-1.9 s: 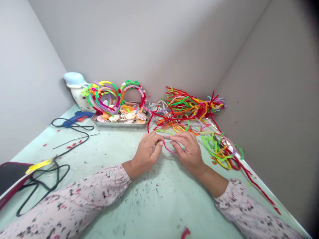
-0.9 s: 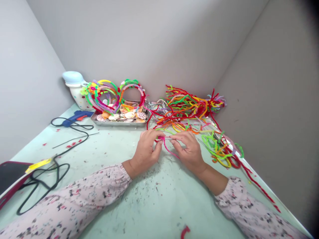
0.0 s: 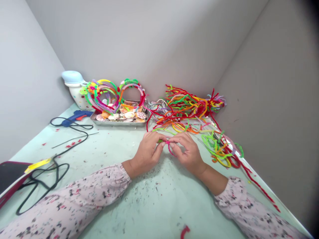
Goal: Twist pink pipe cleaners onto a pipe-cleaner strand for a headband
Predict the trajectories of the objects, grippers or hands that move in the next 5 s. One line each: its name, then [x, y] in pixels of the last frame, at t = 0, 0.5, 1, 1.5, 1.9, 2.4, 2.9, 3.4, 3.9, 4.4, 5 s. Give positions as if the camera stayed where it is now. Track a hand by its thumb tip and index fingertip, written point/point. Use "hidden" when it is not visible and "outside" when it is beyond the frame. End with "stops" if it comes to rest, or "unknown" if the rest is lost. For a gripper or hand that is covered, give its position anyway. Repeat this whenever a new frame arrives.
pink pipe cleaner: [169, 149] [171, 151] [169, 148] [169, 152] [174, 172] [177, 168] stops

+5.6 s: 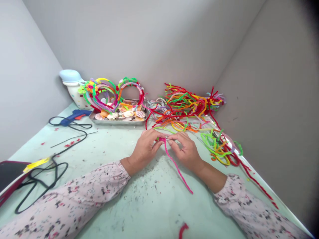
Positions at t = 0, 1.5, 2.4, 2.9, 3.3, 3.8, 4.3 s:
pink pipe cleaner: [176, 166] [186, 167] [194, 145] [196, 149] [191, 131] [187, 128] [187, 128]
left hand: [164, 141]/[165, 139] [164, 142]/[164, 140] [164, 143]/[164, 141] [163, 144]/[165, 143] [164, 144]/[167, 143] [165, 144]/[166, 145] [165, 145]/[165, 146]

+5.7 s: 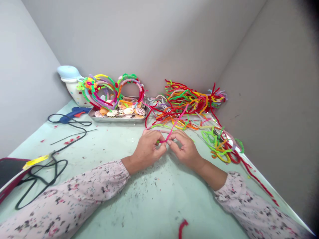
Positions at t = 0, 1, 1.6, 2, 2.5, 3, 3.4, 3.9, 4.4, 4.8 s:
pink pipe cleaner: [176, 123] [176, 126] [176, 126] [177, 127] [179, 127] [180, 127] [182, 129] [183, 134] [178, 121] [169, 117]
left hand: [164, 143]/[163, 145] [165, 145]/[164, 147] [166, 146]/[164, 147] [165, 146]/[164, 148] [165, 148]/[164, 149] [165, 148]/[164, 149] [166, 149]/[164, 149] [166, 151]/[165, 151] [164, 145]/[163, 146] [161, 139]/[160, 141]
right hand: [169, 142]/[169, 143] [169, 142]/[171, 146] [169, 141]/[170, 144] [175, 136]/[172, 137] [176, 135]/[175, 137] [176, 136]/[174, 138] [176, 138]/[175, 138] [183, 133]/[183, 132] [196, 123]/[194, 124] [180, 131]/[181, 121]

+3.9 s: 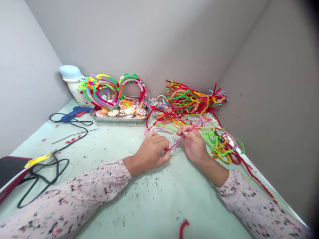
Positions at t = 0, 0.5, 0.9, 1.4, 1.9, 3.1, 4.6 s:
pink pipe cleaner: [184, 135] [179, 122] [170, 117] [170, 120] [171, 120] stops
left hand: [167, 151]/[166, 151] [166, 145]/[165, 146] [163, 139]/[161, 141] [163, 139]/[161, 144] [164, 139]/[162, 143] [162, 139]/[164, 138] [164, 140]/[165, 139]
right hand: [185, 133]/[184, 133] [197, 123]/[195, 124] [181, 131]/[182, 122] [170, 141]/[166, 139] [171, 140]/[166, 139] [172, 137]/[170, 135] [171, 140]/[168, 137]

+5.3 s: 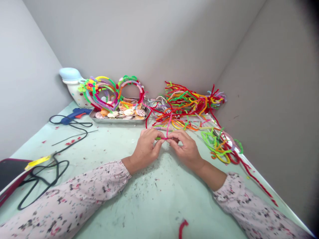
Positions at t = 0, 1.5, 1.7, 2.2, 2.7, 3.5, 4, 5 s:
pink pipe cleaner: [169, 125] [169, 129] [169, 129] [170, 131] [171, 132] [167, 138] [170, 135] [167, 135]
thin headband partly wrapped in pastel and green pipe cleaners: [161, 135] [161, 133] [161, 133] [162, 134] [162, 134] [162, 134] [162, 132] [161, 127]
left hand: [164, 140]/[165, 140] [163, 141]/[165, 141] [164, 141]/[165, 141] [164, 141]/[166, 141] [164, 141]/[166, 141] [163, 142]/[166, 141] [160, 137]/[162, 136] [158, 133]/[160, 134]
right hand: [170, 141]/[167, 138] [170, 141]/[167, 139] [170, 141]/[167, 140] [169, 141]/[167, 142] [170, 141]/[167, 141] [170, 140]/[167, 142] [176, 137]/[177, 130] [170, 141]/[167, 131]

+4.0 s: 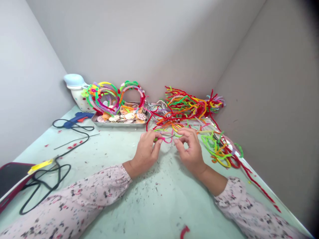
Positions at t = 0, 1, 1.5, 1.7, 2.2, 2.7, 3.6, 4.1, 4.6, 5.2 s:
pink pipe cleaner: [171, 138] [167, 138] [166, 138] [167, 141] [168, 149] [170, 153] [179, 169] [181, 172] [189, 171] [196, 165]
left hand: [161, 140]/[163, 140] [159, 137]/[161, 138] [157, 135]/[159, 136] [158, 136]/[160, 137] [162, 142]/[164, 143] [163, 143]/[165, 143] [166, 145]/[166, 145] stops
right hand: [177, 141]/[177, 133] [170, 145]/[168, 135] [170, 151]/[167, 146] [171, 151]/[168, 146] [174, 142]/[173, 137] [169, 146]/[170, 143] [170, 146]/[169, 143] [170, 146]/[170, 145] stops

